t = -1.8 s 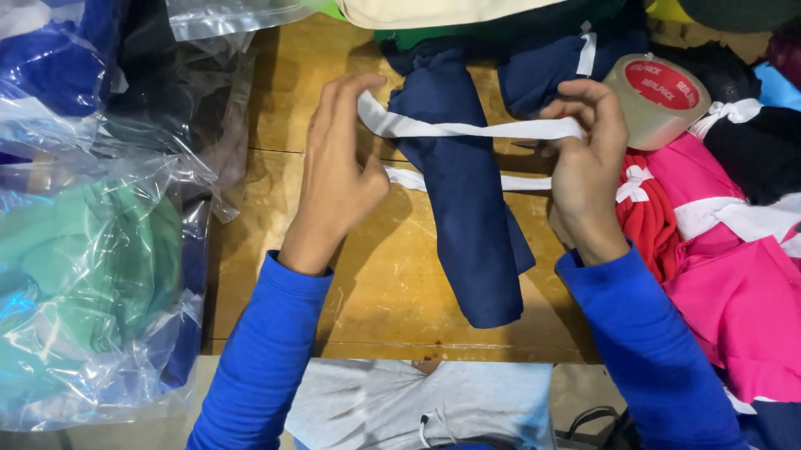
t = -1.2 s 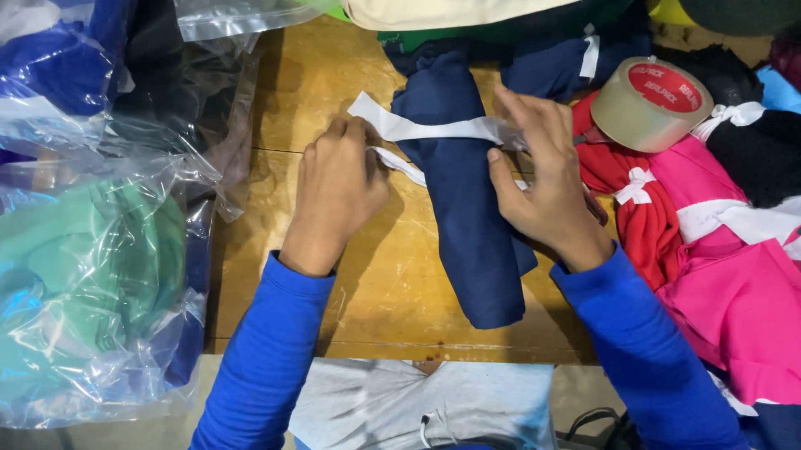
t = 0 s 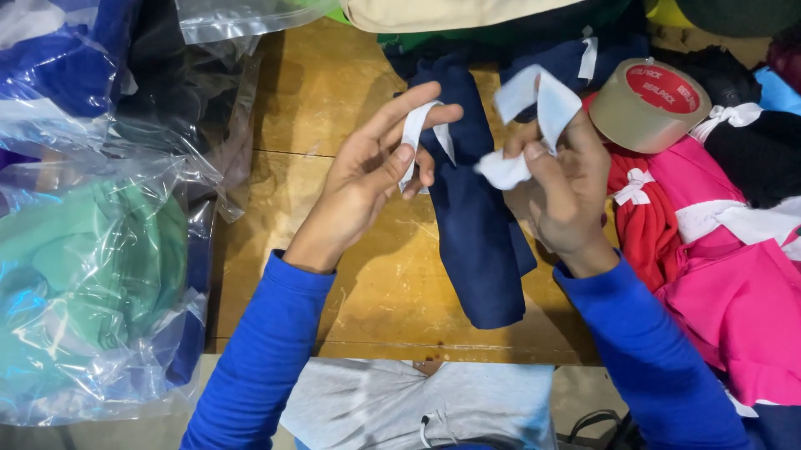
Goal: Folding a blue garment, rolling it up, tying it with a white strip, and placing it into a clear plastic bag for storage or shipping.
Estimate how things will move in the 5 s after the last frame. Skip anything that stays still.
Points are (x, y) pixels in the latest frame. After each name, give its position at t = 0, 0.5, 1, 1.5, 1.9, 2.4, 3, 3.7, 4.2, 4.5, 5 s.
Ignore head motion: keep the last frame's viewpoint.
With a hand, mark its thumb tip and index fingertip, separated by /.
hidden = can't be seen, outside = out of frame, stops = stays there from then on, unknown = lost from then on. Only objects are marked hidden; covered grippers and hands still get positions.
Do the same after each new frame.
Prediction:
white fabric strip: (513, 138) (475, 148) (472, 141) (467, 172) (469, 165) (456, 171) (458, 137) (470, 161) (462, 169) stops
left hand: (412, 149)/(431, 90) (440, 163)/(458, 105) (430, 164)/(464, 119) (453, 178)/(468, 127) (452, 174)/(452, 133) (433, 152)/(437, 129) (397, 118)/(408, 98) (401, 142)/(412, 114) (432, 155)/(388, 183) (416, 155)/(369, 170) (387, 158)/(361, 169)
right hand: (526, 145)/(532, 95) (486, 156)/(465, 130) (485, 152)/(472, 124) (473, 174)/(468, 157) (471, 183)/(497, 141) (470, 170)/(469, 200) (506, 188)/(497, 152) (653, 89)/(635, 92) (512, 138)/(513, 124) (489, 147)/(529, 189) (499, 145)/(535, 182)

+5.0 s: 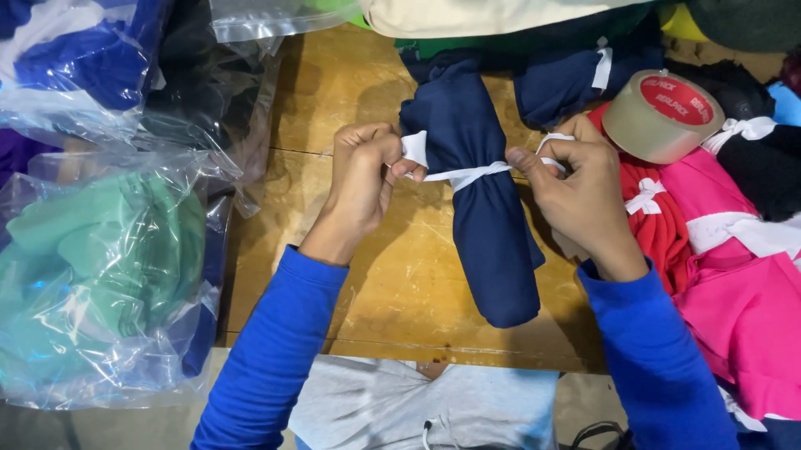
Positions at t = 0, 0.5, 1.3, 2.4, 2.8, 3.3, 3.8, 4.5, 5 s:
rolled navy blue garment: (482, 190) (485, 188) (487, 185) (476, 199) (474, 199) (474, 196) (474, 201) stops
left hand: (403, 159)/(378, 168) (402, 155)/(386, 173) (404, 157)/(388, 132) (465, 172)/(438, 191) (462, 177)/(426, 186) (458, 154)/(438, 174) (462, 197)/(439, 208) (448, 206)/(420, 210) (456, 164)/(433, 200)
right hand: (513, 149)/(548, 187) (521, 149)/(557, 183) (516, 175)/(507, 146) (490, 171)/(513, 204) (500, 172)/(512, 197) (517, 158)/(519, 184) (516, 173)/(498, 183) (492, 168)/(490, 178) (486, 176)/(475, 177)

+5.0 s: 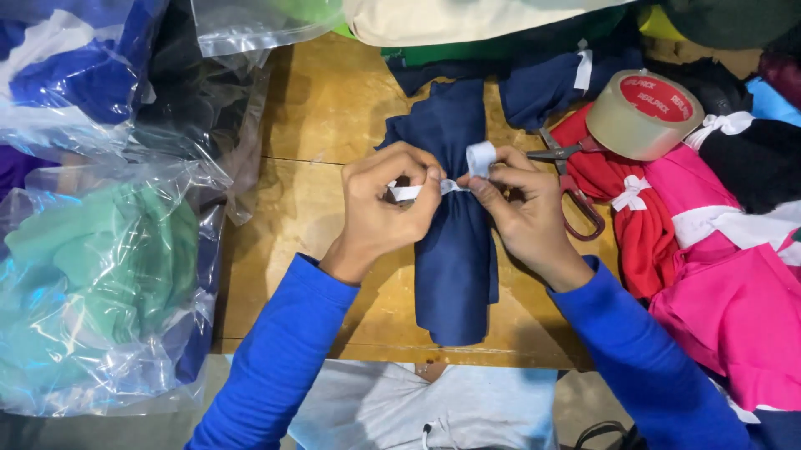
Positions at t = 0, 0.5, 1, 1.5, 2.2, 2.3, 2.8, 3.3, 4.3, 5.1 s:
white fabric strip: (451, 186) (454, 177) (457, 182) (445, 184) (452, 179) (459, 178) (461, 181) (465, 181) (462, 199) (457, 192)
left hand: (439, 167)/(417, 203) (448, 164)/(459, 146) (430, 147)/(439, 149) (441, 153)/(460, 158) (450, 161)/(466, 180) (460, 167)/(474, 166) (483, 193)/(472, 180) (481, 191)/(474, 181) (458, 169)/(456, 185) (462, 179)/(449, 184)
right hand: (470, 178)/(459, 180) (462, 199)/(449, 205) (456, 199)/(445, 206) (473, 184)/(460, 196) (478, 177)/(467, 165) (473, 178)/(464, 160) (480, 182)/(467, 214) (485, 167)/(475, 177) (442, 218)/(453, 211) (463, 192)/(459, 188)

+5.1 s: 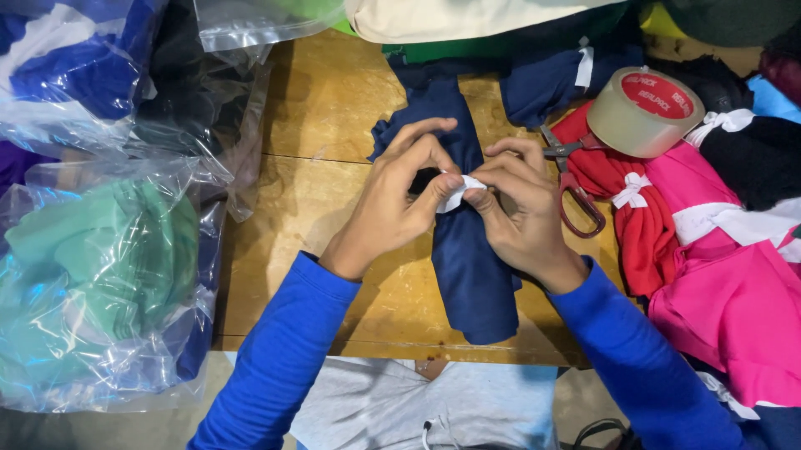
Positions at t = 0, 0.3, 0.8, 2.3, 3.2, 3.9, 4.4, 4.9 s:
rolled navy blue garment: (463, 205) (467, 201) (478, 189) (493, 190) (479, 181) (476, 174) (447, 167) (457, 171)
white fabric strip: (458, 189) (463, 186) (476, 168) (506, 169) (482, 161) (482, 151) (433, 146) (454, 177)
left hand: (463, 175)/(450, 180) (472, 177)/(458, 181) (455, 163)/(436, 168) (485, 206)/(465, 221) (477, 202)/(444, 221) (463, 190)/(439, 215) (405, 156)/(403, 176) (428, 158)/(426, 166)
right hand: (464, 188)/(461, 184) (481, 173)/(472, 163) (522, 140)/(510, 146) (530, 125)/(511, 152) (499, 83)/(533, 134) (512, 89)/(529, 150) (491, 139)/(476, 121) (476, 177)/(469, 132)

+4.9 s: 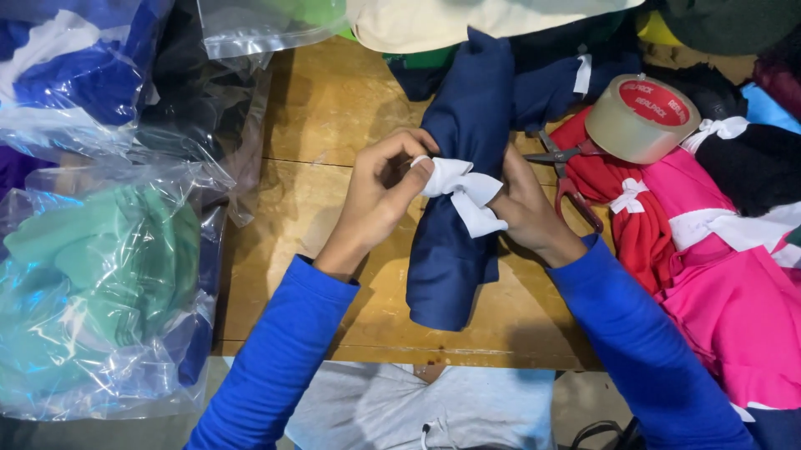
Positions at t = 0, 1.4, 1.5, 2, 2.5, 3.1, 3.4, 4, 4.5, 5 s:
rolled navy blue garment: (459, 177) (554, 134) (556, 130) (544, 144) stops
white fabric strip: (458, 185) (533, 130) (535, 128) (519, 143) stops
empty clear plastic bag: (269, 26) (269, 26) (269, 26) (269, 26) (398, 77) (502, 96) (435, 190) (421, 204) (419, 214) (415, 209)
left hand: (430, 164)/(429, 173) (394, 147)/(360, 79) (385, 141)/(334, 77) (321, 127)/(291, 34) (360, 134)/(329, 160) (343, 108)/(302, 84) (254, 108)/(322, 95) (323, 133)/(308, 77) (343, 162)/(280, 76) (431, 194)/(434, 139)
right hand: (477, 182)/(470, 138) (527, 143)/(587, 60) (537, 140)/(576, 66) (506, 146)/(513, 112) (598, 137)/(551, 79) (588, 184)/(585, 152) (504, 165)/(497, 189) (547, 189)/(477, 184) (464, 208)/(451, 178) (494, 165)/(511, 114)

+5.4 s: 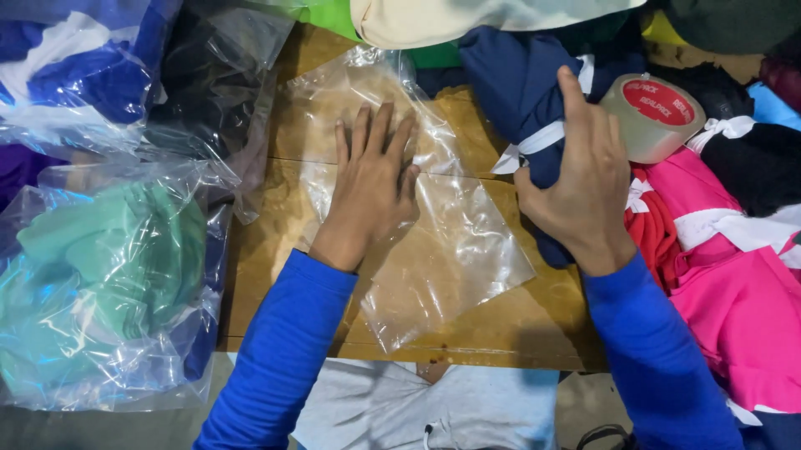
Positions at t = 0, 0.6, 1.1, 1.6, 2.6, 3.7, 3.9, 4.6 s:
rolled navy blue garment: (544, 140) (517, 163) (487, 149) (470, 161) (618, 115) (584, 103) (578, 107) (519, 182)
white fabric strip: (528, 145) (531, 171) (512, 123) (499, 132) hidden (644, 36) (629, 38) (499, 120)
empty clear plastic bag: (403, 198) (395, 207) (395, 207) (395, 207) (395, 206) (399, 149) (396, 144) (379, 125)
left hand: (410, 172)/(412, 114) (479, 222)/(474, 123) (470, 198)/(445, 116) (481, 223)/(442, 126) (441, 227)/(470, 175) (507, 259)/(483, 169) (478, 216)/(480, 164) (437, 148)/(455, 142)
right hand: (530, 161)/(564, 77) (514, 153)/(512, 121) (525, 156)/(545, 100) (495, 203)/(495, 130) (614, 137)/(567, 134) (561, 119)/(614, 73) (567, 123)/(593, 90) (533, 212)/(545, 119)

